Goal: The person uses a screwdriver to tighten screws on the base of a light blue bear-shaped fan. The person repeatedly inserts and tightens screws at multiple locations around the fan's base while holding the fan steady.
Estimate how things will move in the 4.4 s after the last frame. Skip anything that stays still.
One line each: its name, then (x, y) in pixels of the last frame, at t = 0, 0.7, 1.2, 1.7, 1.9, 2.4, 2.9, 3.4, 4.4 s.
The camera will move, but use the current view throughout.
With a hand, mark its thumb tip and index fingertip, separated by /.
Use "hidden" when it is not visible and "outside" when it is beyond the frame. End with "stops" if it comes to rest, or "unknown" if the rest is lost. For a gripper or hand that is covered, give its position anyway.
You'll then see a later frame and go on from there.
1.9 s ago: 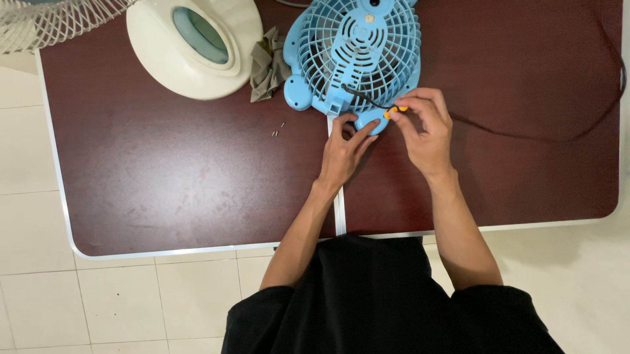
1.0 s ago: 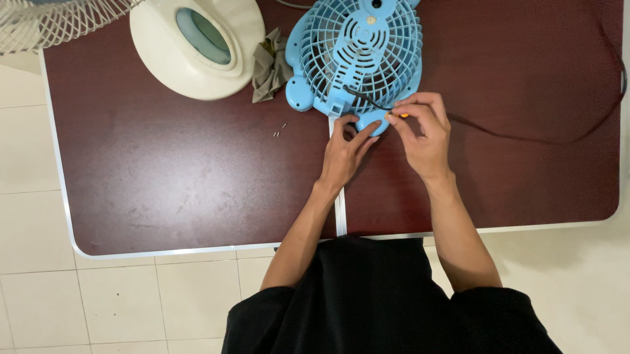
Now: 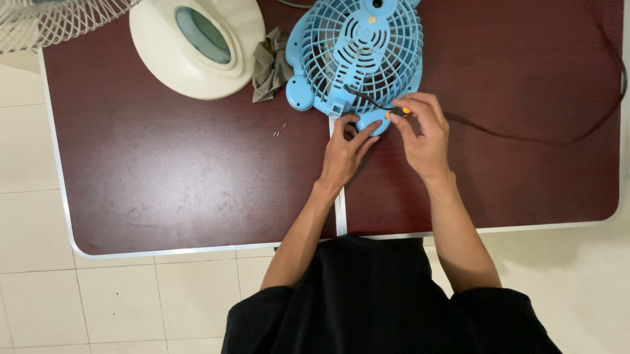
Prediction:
orange and black screwdriver: (397, 112) (394, 109) (395, 113) (398, 113) (397, 109) (398, 109) (406, 106) (439, 102) (428, 96)
left hand: (375, 139)/(378, 122) (375, 139)/(378, 121) (375, 139)/(378, 121) (375, 138)/(378, 122) (375, 139)/(378, 121) (375, 138)/(378, 122) (375, 139)/(378, 122) (371, 140)/(371, 129) (372, 119)/(324, 92)
right hand: (390, 115)/(396, 99) (393, 114)/(395, 99) (389, 119)/(395, 101) (390, 117)/(399, 101) (392, 115)/(401, 93) (396, 114)/(405, 92) (406, 112)/(417, 90) (441, 98)/(459, 78) (430, 79)/(429, 68)

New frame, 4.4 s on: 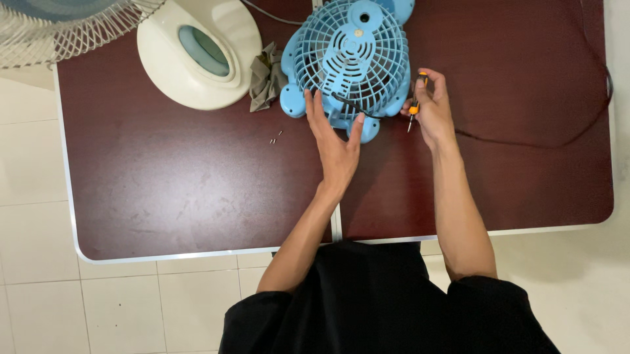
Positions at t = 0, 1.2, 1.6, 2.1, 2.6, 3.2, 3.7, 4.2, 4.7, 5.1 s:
light blue bear-shaped fan: (350, 59) (353, 58) (359, 58) stops
orange and black screwdriver: (417, 97) (406, 108) (400, 105) (368, 113) (347, 116) (347, 119) (388, 105) (390, 109) (381, 110) (381, 111)
small metal screwdriver bit: (409, 127) (380, 129) (370, 121) hidden hidden hidden hidden hidden hidden hidden
left hand: (361, 117)/(315, 92) (347, 122)/(310, 92) (343, 127)/(315, 95) (319, 129)/(309, 100) (333, 130)/(325, 115) (336, 131)/(325, 115) (336, 134)/(329, 125) (358, 144)/(362, 132) (357, 144)/(366, 124) (357, 145)/(367, 125)
right hand: (418, 81)/(418, 71) (409, 101)/(422, 87) (403, 104)/(420, 86) (370, 118)/(382, 100) (347, 123)/(348, 104) (344, 124)/(342, 106) (387, 111)/(404, 93) (388, 114)/(401, 98) (379, 112)/(383, 100) (380, 112)/(382, 101)

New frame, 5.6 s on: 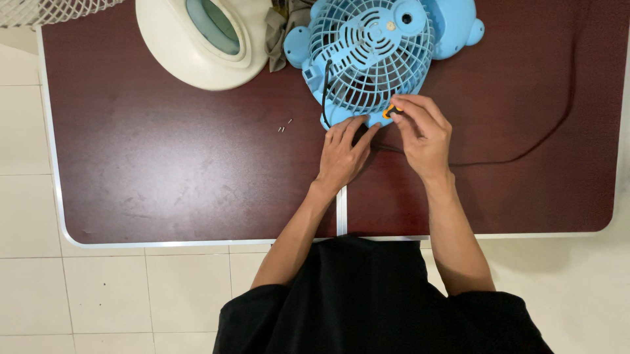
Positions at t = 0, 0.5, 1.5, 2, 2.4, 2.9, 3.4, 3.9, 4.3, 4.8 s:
orange and black screwdriver: (392, 112) (393, 113) (394, 112) (393, 112) (401, 104) (400, 127) (411, 123) (422, 120) (414, 131) (421, 121)
small metal screwdriver bit: hidden hidden hidden hidden (383, 115) (381, 120) hidden hidden hidden (386, 133)
left hand: (364, 144)/(377, 124) (364, 144)/(376, 124) (364, 144)/(377, 124) (363, 144)/(376, 125) (364, 145)/(376, 125) (363, 145)/(376, 124) (365, 147)/(377, 124) (377, 134)/(376, 118) (378, 131)/(378, 121) (383, 140)/(384, 130)
right hand: (392, 114)/(392, 100) (390, 115)/(394, 100) (391, 115)/(395, 98) (391, 114)/(393, 102) (405, 107)/(405, 96) (382, 118)/(386, 113) (389, 118)/(387, 117) (397, 111)/(397, 108) (415, 112)/(416, 94) (437, 108)/(439, 101)

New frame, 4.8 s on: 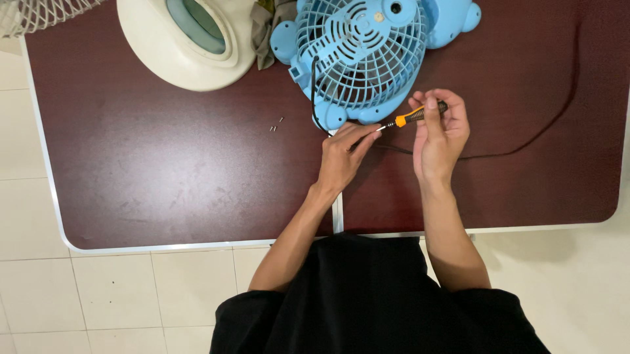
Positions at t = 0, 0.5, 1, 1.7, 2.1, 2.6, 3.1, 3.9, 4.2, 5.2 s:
light blue bear-shaped fan: (362, 45) (362, 45) (362, 45) (363, 45) (366, 50) (370, 58) stops
orange and black screwdriver: (416, 115) (413, 120) (422, 121) (457, 80) (455, 83) (450, 96) (443, 97) (427, 105) (440, 97) (407, 106)
small metal screwdriver bit: (380, 129) (378, 132) (389, 123) (420, 86) (419, 94) (410, 109) (405, 118) (393, 125) (402, 111) hidden
left hand: (376, 136)/(378, 125) (374, 138)/(375, 129) (369, 132)/(367, 124) (383, 108)/(375, 78) (373, 109)/(364, 80) (346, 117)/(344, 85) (360, 122)/(356, 113) (387, 132)/(387, 125) (372, 131)/(371, 124) (373, 138)/(374, 128)
right hand: (432, 101)/(434, 93) (420, 109)/(428, 92) (429, 112)/(443, 96) (471, 63)/(462, 69) (467, 63)/(459, 72) (441, 94)/(472, 76) (444, 94)/(472, 75) (430, 99)/(452, 83) (433, 99)/(467, 81) (399, 111)/(415, 95)

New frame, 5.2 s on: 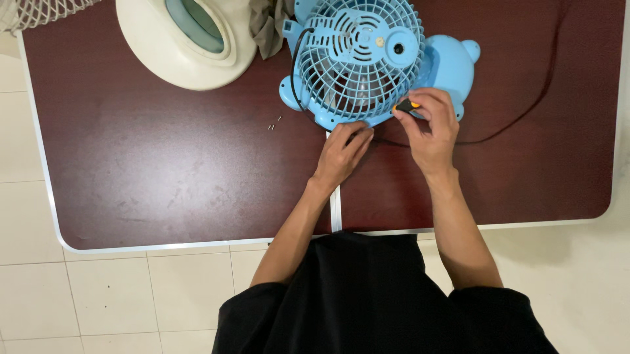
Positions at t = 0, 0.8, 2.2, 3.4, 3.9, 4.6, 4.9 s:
orange and black screwdriver: (405, 106) (402, 108) (401, 108) (406, 105) (418, 119) (438, 108) (429, 146)
small metal screwdriver bit: hidden hidden hidden hidden hidden (414, 98) (405, 120)
right hand: (396, 111)/(412, 95) (405, 109)/(409, 99) (399, 112)/(408, 102) (404, 111)/(411, 101) (405, 117)/(401, 103) (416, 101)/(420, 98) (413, 121)/(411, 120)

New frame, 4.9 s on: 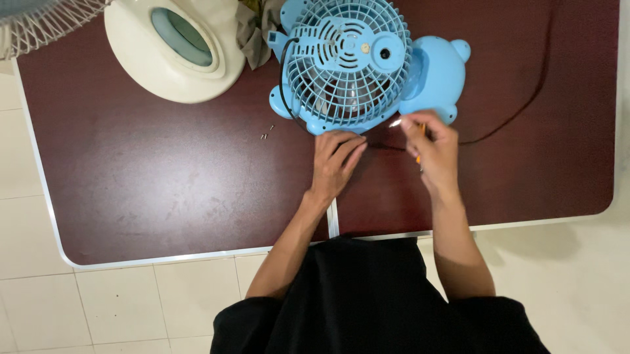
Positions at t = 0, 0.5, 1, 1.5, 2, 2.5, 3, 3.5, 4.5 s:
orange and black screwdriver: (420, 148) (405, 157) (420, 127) (420, 131) (415, 136) (405, 139) (457, 123) (452, 113) (441, 108)
small metal screwdriver bit: (396, 123) (381, 142) (382, 136) (383, 137) (379, 139) (375, 143) (414, 121) (423, 116) hidden
left hand: (364, 147)/(363, 137) (374, 144)/(376, 136) (378, 141)/(378, 131) (376, 143)/(378, 133) (375, 145)/(374, 134) (374, 146)/(375, 136) (370, 135)/(372, 127) (369, 149)/(369, 142) (366, 148)/(368, 139)
right hand: (404, 123)/(402, 123) (402, 139)/(402, 120) (437, 122)/(444, 108) (436, 126)/(443, 115) (428, 134)/(438, 119) (418, 135)/(420, 119) (464, 124)/(477, 112) (447, 117)/(466, 97) (422, 111)/(442, 97)

